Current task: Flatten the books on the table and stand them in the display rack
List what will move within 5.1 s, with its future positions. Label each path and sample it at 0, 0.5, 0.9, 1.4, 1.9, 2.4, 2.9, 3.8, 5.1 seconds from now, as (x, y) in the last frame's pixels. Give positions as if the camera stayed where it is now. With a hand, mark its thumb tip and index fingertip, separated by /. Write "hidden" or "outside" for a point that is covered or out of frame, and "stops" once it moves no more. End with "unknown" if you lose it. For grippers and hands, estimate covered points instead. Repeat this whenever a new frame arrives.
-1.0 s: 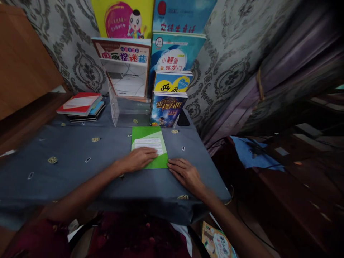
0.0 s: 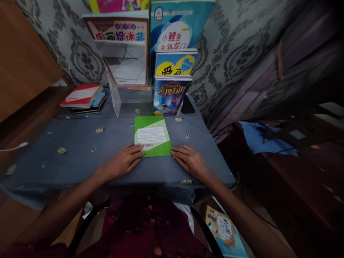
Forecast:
green picture book: (152, 135) (152, 135) (152, 135) (152, 135) (152, 135) (152, 135) (152, 135) (152, 135) (152, 151)
left hand: (139, 158)/(146, 153) (152, 166)/(159, 157) (167, 159)/(173, 153) (165, 127)/(168, 123) (163, 123)/(165, 118) (160, 121)/(165, 117) (161, 124)/(163, 117) (167, 157)/(176, 151) (143, 154)/(148, 142)
right hand: (174, 156)/(168, 154) (173, 155)/(168, 154) (175, 154)/(169, 152) (176, 154)/(170, 152) (174, 154)/(168, 148) (166, 125)/(161, 121) (164, 122)/(160, 118) (165, 127)/(160, 122) (167, 145)/(161, 136)

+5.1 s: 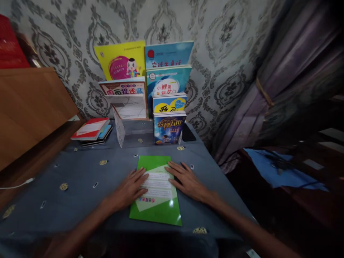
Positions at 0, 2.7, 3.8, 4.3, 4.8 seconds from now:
green picture book: (156, 187) (153, 168) (124, 84) (128, 93) (130, 98)
left hand: (146, 191)/(151, 176) (126, 158)/(136, 159) (95, 76)/(106, 85) (106, 84)/(109, 91) (112, 94)/(114, 100)
right hand: (171, 180)/(164, 169) (168, 166)/(162, 157) (138, 85)/(141, 89) (139, 92)/(141, 93) (141, 87)/(139, 70)

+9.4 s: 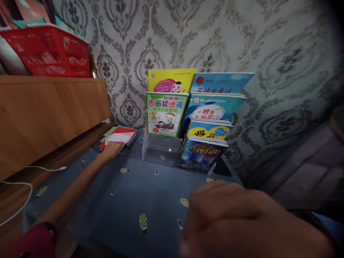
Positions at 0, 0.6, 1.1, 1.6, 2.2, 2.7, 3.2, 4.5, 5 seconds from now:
red picture book: (119, 137) (123, 170) (126, 176) (133, 197) (169, 215) (184, 213) stops
left hand: (123, 146)/(123, 145) (144, 174)/(137, 175) (121, 164)/(117, 155) (130, 179)/(129, 168) (164, 190)/(164, 177) (129, 159)/(127, 150) (117, 154)/(127, 147) (170, 189)/(174, 180) (172, 185)/(176, 178)
right hand: outside (158, 192)/(160, 205) (161, 194)/(160, 203) (164, 193)/(161, 199) (170, 194)/(164, 191) (173, 192)/(166, 183) (173, 192)/(166, 183) (175, 192)/(168, 180) (186, 188)/(180, 178)

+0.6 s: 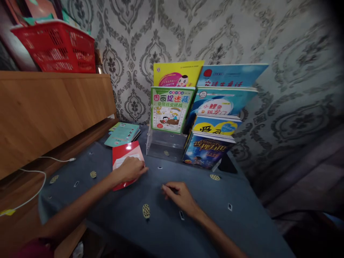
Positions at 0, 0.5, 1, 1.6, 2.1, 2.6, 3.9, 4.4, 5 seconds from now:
red picture book: (128, 163) (130, 169) (137, 189) (172, 207) (187, 206) stops
left hand: (147, 168)/(141, 169) (125, 158)/(122, 149) (134, 172)/(133, 162) (167, 184)/(168, 172) (133, 153)/(132, 144) (122, 148)/(132, 142) (173, 183)/(177, 175) (175, 179)/(179, 173) (176, 180)/(180, 174)
right hand: (161, 185)/(163, 197) (164, 186)/(163, 195) (167, 186)/(164, 192) (173, 188)/(167, 184) (176, 186)/(170, 177) (176, 186)/(170, 177) (177, 186)/(172, 175) (189, 183)/(184, 173) (202, 182)/(194, 173)

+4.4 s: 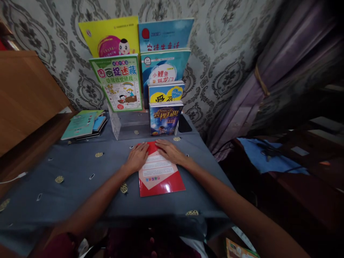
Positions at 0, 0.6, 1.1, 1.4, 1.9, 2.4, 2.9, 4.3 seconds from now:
left hand: (146, 151)/(149, 145) (147, 152)/(150, 146) (163, 154)/(168, 148) (166, 161)/(174, 157) (172, 183)/(183, 182) (141, 150)/(145, 147) (135, 149)/(144, 146) (149, 148)/(150, 149)
right hand: (158, 150)/(153, 144) (167, 146)/(161, 141) (169, 144)/(162, 139) (167, 145)/(162, 139) (166, 147)/(162, 140) (166, 148)/(162, 141) (142, 159)/(138, 156) (153, 152)/(150, 144)

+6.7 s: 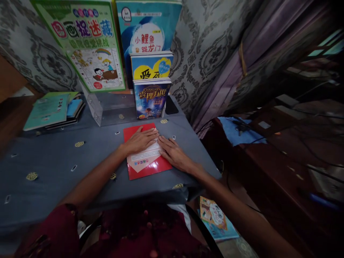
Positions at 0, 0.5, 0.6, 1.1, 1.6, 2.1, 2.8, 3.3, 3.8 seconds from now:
left hand: (156, 141)/(161, 136) (156, 142)/(161, 138) (156, 142)/(161, 137) (153, 135)/(158, 131) (155, 140)/(159, 137) (156, 150)/(161, 145) (160, 177)/(163, 159) (139, 186)/(142, 167) (133, 186)/(134, 170)
right hand: (159, 152)/(155, 141) (162, 173)/(158, 147) (162, 172)/(158, 147) (157, 163)/(153, 144) (159, 164)/(154, 148) (162, 169)/(156, 155) (165, 171)/(158, 156) (165, 171)/(159, 157) (138, 186)/(128, 164)

